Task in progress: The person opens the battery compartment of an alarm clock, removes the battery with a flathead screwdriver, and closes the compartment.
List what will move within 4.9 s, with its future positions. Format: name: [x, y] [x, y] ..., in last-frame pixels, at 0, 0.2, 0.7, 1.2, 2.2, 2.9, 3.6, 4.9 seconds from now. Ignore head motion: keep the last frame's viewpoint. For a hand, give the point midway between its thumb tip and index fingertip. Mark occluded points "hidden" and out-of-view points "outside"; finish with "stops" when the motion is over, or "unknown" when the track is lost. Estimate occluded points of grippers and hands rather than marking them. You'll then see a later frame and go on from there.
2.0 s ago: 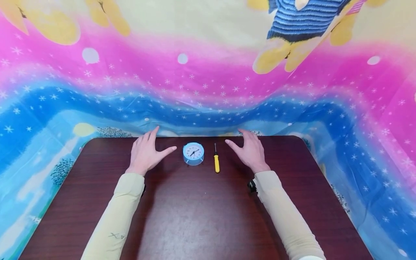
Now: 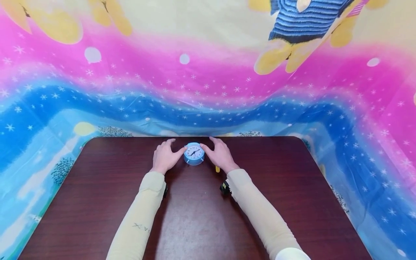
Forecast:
left hand: [182, 143] [183, 146] [187, 149] [188, 150] [192, 149] stops
right hand: [207, 141] [205, 145] [205, 148] [204, 151] [204, 150] [204, 149] [205, 150] [204, 147]

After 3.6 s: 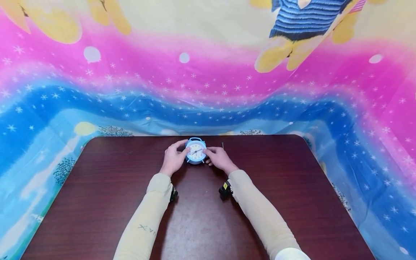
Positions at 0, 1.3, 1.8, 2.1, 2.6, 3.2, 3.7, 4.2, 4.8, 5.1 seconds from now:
right hand: [206, 150] [205, 146] [206, 144] [208, 144] [212, 143] [212, 141] [210, 143] [209, 145] stops

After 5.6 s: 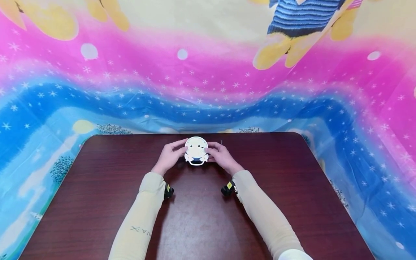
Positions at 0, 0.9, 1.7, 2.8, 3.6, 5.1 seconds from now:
left hand: [189, 143] [191, 149] [189, 151] [195, 152] stops
right hand: [207, 147] [207, 152] [206, 153] [207, 150] [203, 143] [197, 150]

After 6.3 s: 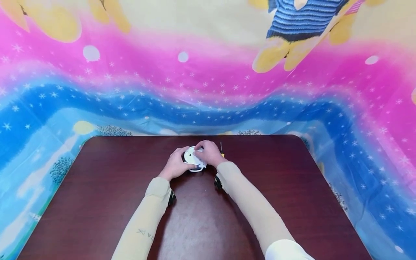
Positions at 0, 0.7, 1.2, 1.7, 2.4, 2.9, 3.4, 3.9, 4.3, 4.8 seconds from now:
small white battery cover: [194, 150] [193, 150] [193, 150] [193, 150] [194, 150] [193, 149] [193, 149] [194, 148] [195, 148] [203, 146]
right hand: [196, 152] [196, 152] [196, 152] [196, 152] [196, 152] [196, 151] [196, 149] [198, 149] [200, 149] [207, 146]

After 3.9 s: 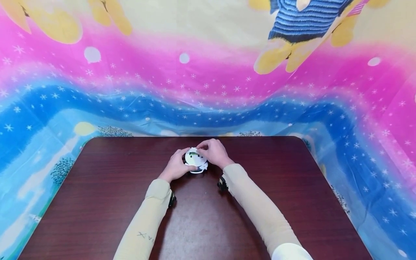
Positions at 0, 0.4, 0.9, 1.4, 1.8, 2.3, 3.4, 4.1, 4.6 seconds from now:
small white battery cover: [194, 149] [196, 149] [204, 147] [213, 147] [218, 147] [223, 149] [241, 153] stops
right hand: [198, 150] [200, 150] [208, 147] [217, 147] [222, 147] [227, 149] [246, 151] stops

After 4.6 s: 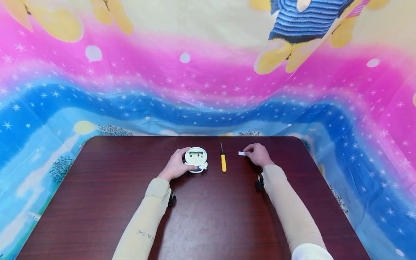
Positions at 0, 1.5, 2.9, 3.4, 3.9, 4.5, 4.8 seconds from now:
right hand: [247, 153] [244, 150] [230, 155] [226, 161] [224, 164] [222, 166] [220, 166]

